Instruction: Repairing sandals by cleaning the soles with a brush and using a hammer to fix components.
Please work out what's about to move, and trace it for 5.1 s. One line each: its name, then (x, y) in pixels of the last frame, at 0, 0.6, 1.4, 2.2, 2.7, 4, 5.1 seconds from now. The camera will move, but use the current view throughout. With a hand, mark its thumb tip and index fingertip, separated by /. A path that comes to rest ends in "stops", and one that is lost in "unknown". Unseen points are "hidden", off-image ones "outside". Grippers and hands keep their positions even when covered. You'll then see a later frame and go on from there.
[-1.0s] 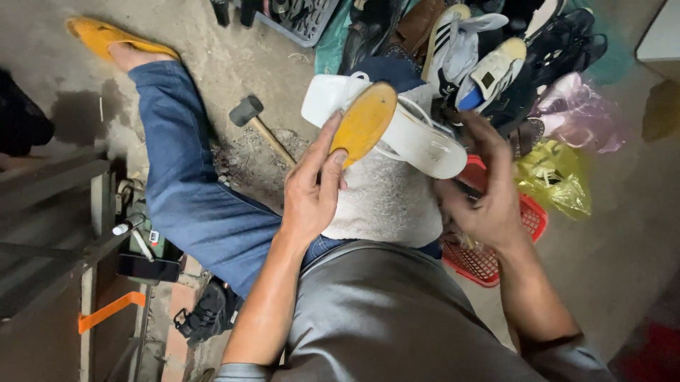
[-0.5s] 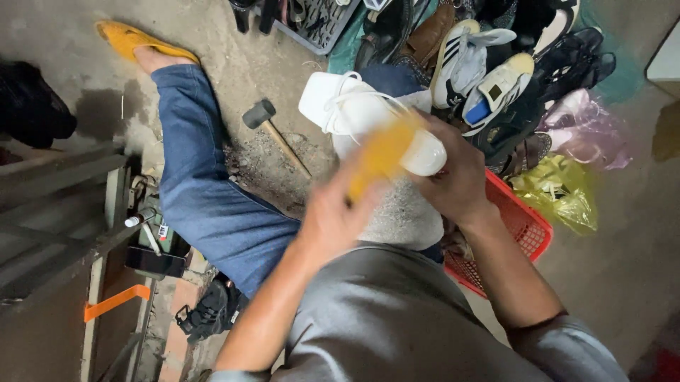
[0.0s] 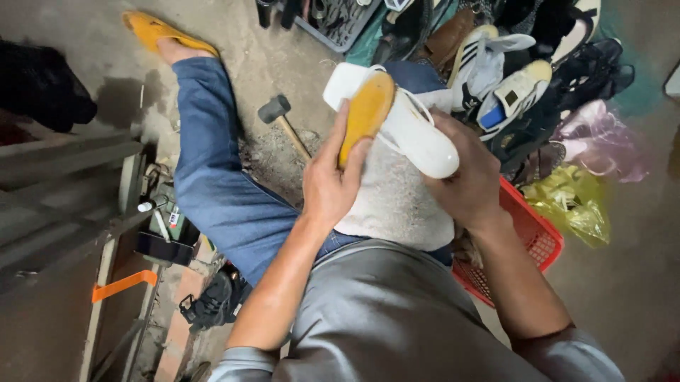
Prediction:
yellow oval brush: (367, 115) (393, 152) (391, 121) (382, 111) (407, 123) (359, 106) (388, 126)
white heeled thong sandal: (398, 121) (392, 117) (432, 119) (422, 134) (418, 138) (420, 140) (415, 108)
left hand: (379, 162)/(373, 129) (389, 178)/(382, 136) (386, 152)/(370, 107) (371, 139)/(366, 91) (400, 154)/(402, 113) (358, 138)/(340, 95) (382, 159)/(372, 120)
right hand: (422, 152)/(435, 119) (423, 150)/(445, 116) (453, 155)/(482, 127) (447, 164)/(465, 139) (442, 166)/(460, 140) (444, 160)/(460, 140) (437, 165)/(455, 116)

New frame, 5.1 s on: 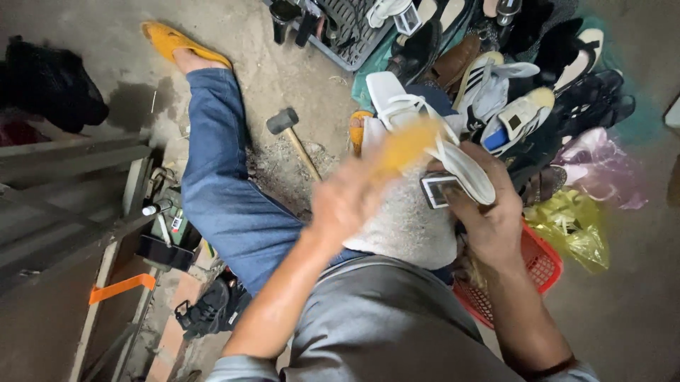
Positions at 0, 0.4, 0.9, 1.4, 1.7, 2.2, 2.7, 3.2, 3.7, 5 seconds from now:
yellow oval brush: (404, 149) (368, 114) (359, 130) (383, 143) (428, 198) (399, 177) (340, 126) (353, 136) (214, 181) (223, 187)
white heeled thong sandal: (430, 134) (437, 140) (427, 147) (411, 161) (395, 163) (386, 158) (396, 162) (431, 155) (434, 15) outside
left hand: (395, 180)/(389, 142) (375, 153)/(355, 109) (360, 157)/(339, 114) (379, 171)/(368, 121) (409, 215)/(412, 174) (390, 208)/(386, 165) (354, 167)/(336, 128) (361, 168)/(344, 127) (224, 196)/(204, 184) (231, 199)/(213, 189)
right hand: (447, 190)/(469, 144) (443, 192)/(472, 145) (456, 194)/(470, 156) (430, 212)/(448, 168) (416, 207)/(471, 149) (406, 197)/(463, 149) (410, 195)/(454, 154) (465, 196)/(488, 159) (476, 54)/(468, 48) (309, 8)/outside

